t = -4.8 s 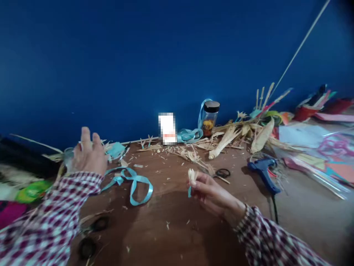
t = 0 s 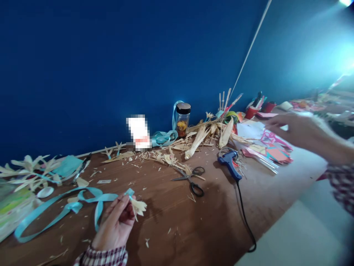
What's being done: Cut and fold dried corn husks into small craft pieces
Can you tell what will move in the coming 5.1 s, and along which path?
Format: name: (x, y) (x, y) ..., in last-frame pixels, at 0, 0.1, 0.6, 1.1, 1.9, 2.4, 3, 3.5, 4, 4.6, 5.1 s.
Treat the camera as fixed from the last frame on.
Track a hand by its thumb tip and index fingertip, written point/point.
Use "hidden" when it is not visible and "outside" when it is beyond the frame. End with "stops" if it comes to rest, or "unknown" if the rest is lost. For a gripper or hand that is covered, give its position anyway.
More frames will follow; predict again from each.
small corn husk flower with blue ribbon stem: (136, 204) (143, 208) (141, 211) (145, 206) (147, 208) stops
blue hot glue gun: (230, 162) (230, 162) (230, 162) (230, 162) (242, 153) (211, 159) (175, 187) (174, 196) stops
left hand: (131, 197)/(127, 195) (137, 199)/(134, 196) (135, 202)/(135, 201) (141, 199)/(139, 198) (146, 202)/(141, 198) (142, 200)/(140, 200) (145, 209)/(149, 209) (142, 216)/(146, 213) (142, 216)/(147, 212) (143, 215)/(146, 214) (143, 215)/(146, 215)
right hand: (256, 132)/(256, 132) (227, 151)/(223, 150) (163, 178)/(173, 187) (242, 130)/(243, 132) (244, 158)/(245, 152) (216, 160)/(215, 169) (177, 193)/(177, 198) (178, 202)/(180, 207) (177, 200)/(181, 211) (176, 203)/(182, 212) unknown

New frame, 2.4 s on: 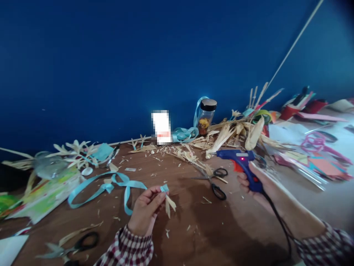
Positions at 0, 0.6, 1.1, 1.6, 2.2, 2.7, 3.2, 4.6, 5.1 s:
blue hot glue gun: (240, 161) (197, 185) (195, 193) (193, 193) (194, 194) (193, 193) (192, 193) (187, 197) (190, 198)
left hand: (166, 192)/(163, 192) (167, 201)/(170, 202) (163, 206)/(167, 204) (164, 207)/(168, 204) (165, 206)/(167, 206) (164, 206)/(167, 207) (165, 206)/(167, 206) (165, 206)/(167, 204) (165, 206)/(168, 204)
right hand: (247, 163)/(244, 173) (200, 191)/(199, 197) (200, 201)/(201, 206) (199, 199)/(202, 210) (199, 202)/(204, 212) unknown

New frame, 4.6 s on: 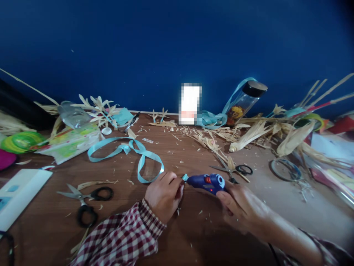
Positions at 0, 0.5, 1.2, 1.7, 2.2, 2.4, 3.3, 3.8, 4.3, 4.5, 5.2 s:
small corn husk flower with blue ribbon stem: (184, 179) (185, 180) (184, 179) (185, 179) (185, 179) (185, 180) (191, 174) (201, 187) (200, 185) (199, 185) (198, 190)
blue hot glue gun: (211, 183) (213, 185) (217, 179) (214, 180) (213, 183) (213, 184) (263, 173) (267, 174) stops
left hand: (180, 185)/(182, 183) (180, 185)/(183, 183) (180, 184)/(181, 185) (180, 184)/(182, 184) (180, 184)/(183, 184) (179, 184)/(182, 184) (191, 179)/(191, 173) (204, 191)/(201, 186) (205, 190)/(202, 184) (202, 190)/(201, 185) (204, 195)/(202, 189)

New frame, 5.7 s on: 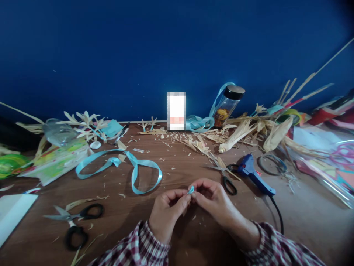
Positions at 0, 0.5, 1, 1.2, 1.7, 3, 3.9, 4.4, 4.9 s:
small corn husk flower with blue ribbon stem: (190, 191) (189, 191) (189, 192) (190, 193) (190, 192) (190, 192) (189, 192) (183, 191) (187, 196)

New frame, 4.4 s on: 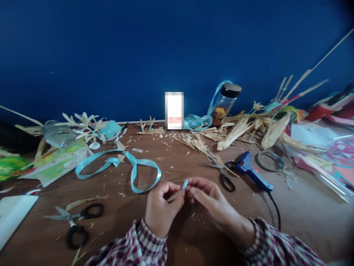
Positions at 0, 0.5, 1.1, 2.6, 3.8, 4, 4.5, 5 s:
left hand: (184, 191)/(184, 194) (184, 195)/(187, 196) (182, 196)/(186, 197) (183, 192)/(184, 192) (185, 190)/(182, 193) (177, 182)/(182, 181) (183, 187)/(184, 191) (181, 184)/(181, 188)
right hand: (189, 188)/(185, 186) (189, 188)/(188, 190) (187, 193)/(188, 190) (190, 190)/(186, 186) (186, 191)/(189, 191) (188, 188)/(190, 188) (186, 196)/(187, 187) (201, 176)/(199, 180)

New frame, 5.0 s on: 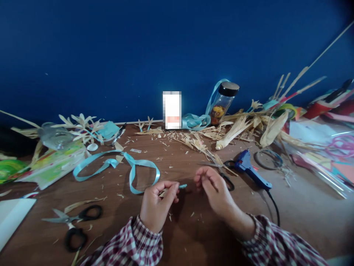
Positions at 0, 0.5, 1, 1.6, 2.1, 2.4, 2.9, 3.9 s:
small corn husk flower with blue ribbon stem: (174, 189) (179, 192) (180, 190) (178, 192) (181, 184) (180, 183) (182, 176) (195, 170)
left hand: (179, 184)/(180, 188) (181, 188)/(182, 191) (181, 189)/(182, 189) (184, 191)/(182, 188) (173, 185)/(175, 180) (176, 187)/(174, 185) (180, 180)/(183, 181) (193, 176)/(199, 174)
right hand: (199, 176)/(197, 179) (185, 193)/(184, 186) (189, 186)/(183, 185) (188, 188)/(185, 189) (191, 182)/(191, 182) (191, 183)/(190, 182) (192, 184)/(191, 182) (205, 181)/(200, 179)

